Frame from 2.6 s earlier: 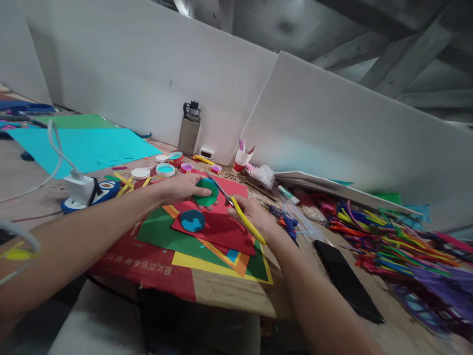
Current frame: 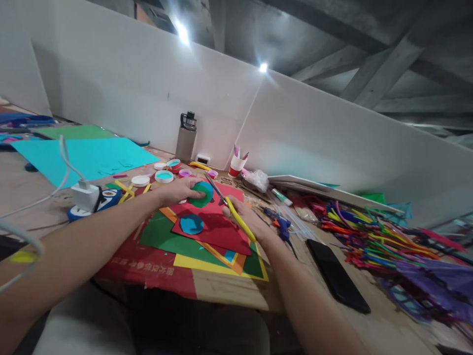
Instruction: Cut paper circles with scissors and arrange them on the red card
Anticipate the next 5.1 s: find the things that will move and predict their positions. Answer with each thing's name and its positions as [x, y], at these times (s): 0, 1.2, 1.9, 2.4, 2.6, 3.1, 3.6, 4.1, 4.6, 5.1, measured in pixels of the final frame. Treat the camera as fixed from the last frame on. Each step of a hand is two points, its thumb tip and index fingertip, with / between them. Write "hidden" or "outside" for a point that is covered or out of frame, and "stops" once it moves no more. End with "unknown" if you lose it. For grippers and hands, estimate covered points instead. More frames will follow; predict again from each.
yellow-handled scissors: [229, 204] [229, 207] [230, 206] [230, 207] [230, 207] [230, 207] [239, 204] [235, 218] stops
green paper circle: [201, 193] [203, 195] [203, 193] [205, 198] [205, 197] [204, 197] [201, 192] [208, 198] [201, 213] [201, 213]
blue paper circle: hidden hidden hidden hidden hidden hidden [207, 192] [216, 199] [226, 206] [221, 198]
white lid with blue inside: [177, 196] [177, 196] [177, 196] [177, 196] [177, 196] [177, 196] [177, 196] [177, 196] [177, 196] [184, 189]
left hand: [210, 197]/[211, 193] [210, 197]/[209, 193] [210, 196]/[210, 189] [213, 201]/[214, 196] [212, 201]/[213, 195] [210, 201]/[210, 193] [211, 194]/[208, 190] [213, 197]/[212, 193] [195, 175]/[194, 174] [184, 181]/[184, 179]
right hand: [220, 207]/[222, 210] [220, 211]/[221, 213] [222, 210]/[224, 214] [221, 209]/[226, 215] [221, 212]/[227, 216] [223, 209]/[227, 215] [232, 204]/[236, 204] [226, 196]/[222, 200] [230, 201]/[229, 205] [224, 197]/[226, 196]

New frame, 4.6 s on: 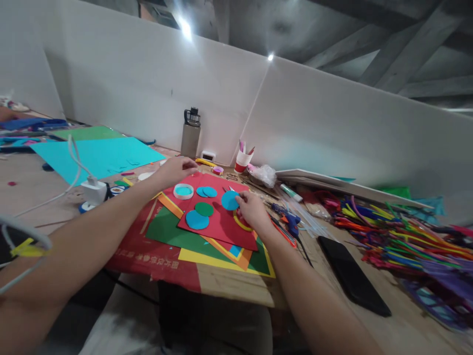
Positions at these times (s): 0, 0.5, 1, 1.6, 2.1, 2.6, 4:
blue paper circle: [231, 201] [225, 193] [219, 185] stops
white lid with blue inside: [183, 190] [188, 185] [201, 184] [222, 183] [224, 189] stops
left hand: [199, 170]/[198, 170] [188, 177]/[188, 175] [219, 178]/[216, 179] [227, 186]/[227, 183] [225, 191]/[226, 189] [218, 175]/[225, 185] [232, 198]/[234, 175]
right hand: [235, 197]/[234, 201] [229, 192]/[230, 192] [227, 182]/[229, 179] [226, 185]/[233, 179] [226, 185]/[226, 187] [230, 186]/[228, 185] [243, 178]/[217, 187]

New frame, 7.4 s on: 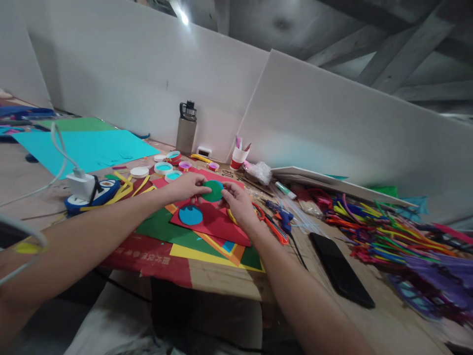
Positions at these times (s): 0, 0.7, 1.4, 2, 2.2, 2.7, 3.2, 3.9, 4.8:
green paper circle: [212, 191] [217, 189] [216, 191] [214, 193] [212, 195] [204, 191] [191, 216] [194, 212] [217, 188]
blue paper circle: [220, 187] hidden hidden hidden hidden [215, 200] [209, 197] [205, 200] [205, 200]
left hand: [213, 191]/[206, 191] [215, 180]/[211, 191] [216, 191]/[208, 193] [216, 193]/[208, 195] [212, 191]/[203, 196] [207, 191]/[197, 193] [194, 216]/[190, 207] [202, 208]/[195, 205] [221, 189]/[221, 190]
right hand: [219, 189]/[219, 186] [219, 191]/[222, 191] [217, 193]/[219, 193] [216, 194]/[217, 196] [215, 196]/[216, 198] [215, 195]/[220, 201] [208, 202]/[212, 182] [193, 218]/[199, 205] [220, 188]/[220, 191]

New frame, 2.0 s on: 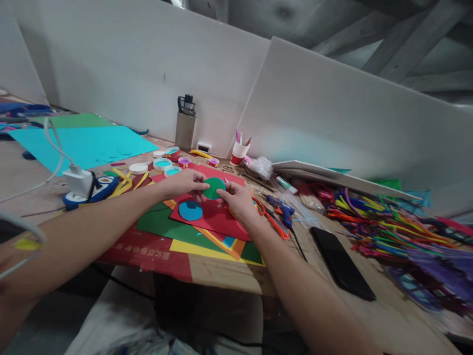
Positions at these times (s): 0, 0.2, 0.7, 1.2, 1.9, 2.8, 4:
yellow-handled scissors: [232, 209] [232, 209] [232, 209] [232, 209] [232, 209] hidden [232, 195]
green paper circle: [214, 188] [212, 190] [203, 187] [191, 212] [193, 208] [216, 183] [201, 165]
blue paper circle: hidden hidden [215, 196] [208, 192] [204, 196] stops
left hand: [216, 188]/[208, 191] [211, 187]/[202, 192] [207, 187]/[197, 188] [193, 212]/[189, 203] [201, 203]/[194, 201] [220, 185]/[220, 185] [204, 161]/[203, 161]
right hand: [216, 190]/[217, 192] [214, 192]/[216, 194] [215, 190]/[219, 197] [207, 198]/[212, 178] [193, 214]/[199, 201] [219, 183]/[219, 186] [236, 203]/[240, 197]

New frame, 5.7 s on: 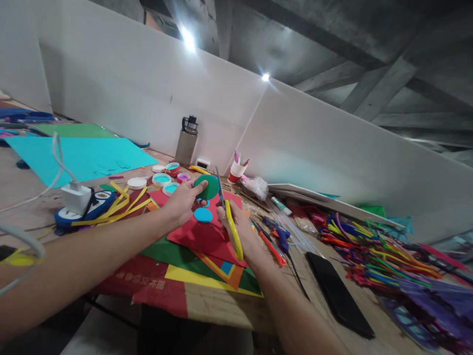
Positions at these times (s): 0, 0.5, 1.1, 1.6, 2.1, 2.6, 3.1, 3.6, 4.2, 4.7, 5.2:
green paper circle: [206, 187] [206, 188] [205, 188] [208, 191] [207, 190] [208, 192] [207, 192] [206, 192] [206, 195] [205, 196] [206, 199]
left hand: [210, 180]/[210, 182] [210, 182]/[209, 183] [209, 183]/[210, 183] [212, 185]/[211, 186] [209, 185]/[213, 185] [213, 187]/[213, 187] [216, 186]/[215, 186] [216, 189]/[214, 189] [216, 191]/[216, 189] [215, 191]/[213, 192] [216, 198]/[215, 200]

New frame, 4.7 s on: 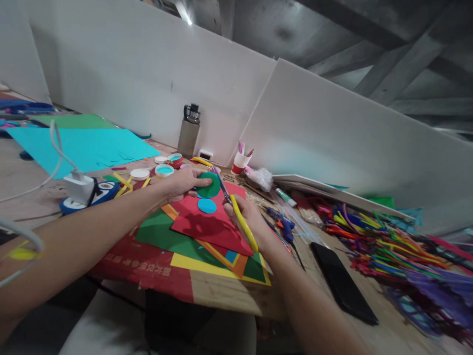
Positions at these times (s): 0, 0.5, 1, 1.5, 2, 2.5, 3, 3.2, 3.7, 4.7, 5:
yellow-handled scissors: [234, 203] [234, 204] [233, 205] [235, 200] [246, 193] [241, 196] [236, 199] [236, 199] [235, 200] hidden hidden
green paper circle: [208, 185] [209, 189] [208, 189] [210, 195] [221, 199] [222, 185] [215, 176] [216, 176] [215, 177] stops
left hand: [218, 181]/[216, 182] [220, 187]/[219, 190] [217, 188]/[215, 190] [218, 194]/[213, 196] [230, 197]/[227, 197] [231, 183]/[228, 184] [223, 173]/[220, 172] [224, 173]/[220, 173] [223, 175]/[220, 174] stops
right hand: [222, 205]/[224, 210] [223, 205]/[223, 208] [223, 207]/[224, 213] [226, 200]/[225, 201] [229, 199]/[236, 187] unknown

